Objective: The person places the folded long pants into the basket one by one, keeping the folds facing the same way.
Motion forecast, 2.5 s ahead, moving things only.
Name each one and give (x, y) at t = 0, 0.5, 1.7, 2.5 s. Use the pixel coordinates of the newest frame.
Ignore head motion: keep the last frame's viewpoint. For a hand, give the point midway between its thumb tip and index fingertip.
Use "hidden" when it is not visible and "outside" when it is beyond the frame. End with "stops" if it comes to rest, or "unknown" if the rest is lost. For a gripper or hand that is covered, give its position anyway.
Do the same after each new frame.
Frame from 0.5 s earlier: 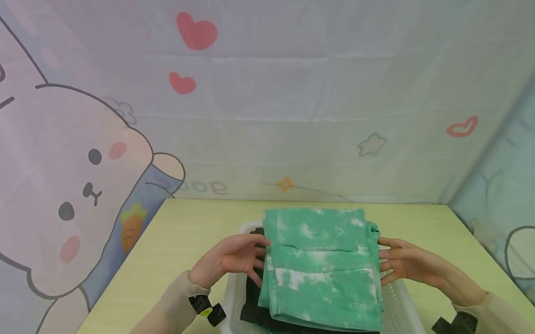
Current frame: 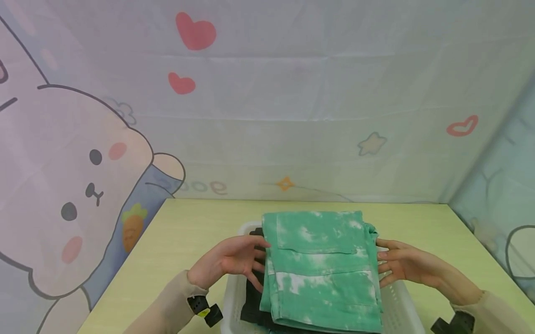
left hand: (270, 240) (268, 244) (261, 241) (254, 230)
right hand: (370, 242) (369, 245) (375, 245) (379, 236)

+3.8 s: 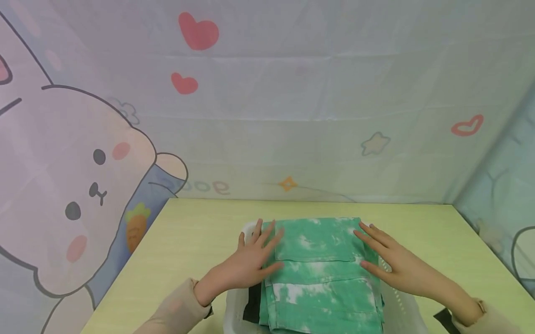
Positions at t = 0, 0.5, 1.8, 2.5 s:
left hand: (280, 241) (281, 252) unknown
right hand: (350, 242) (341, 256) (340, 265) (342, 267)

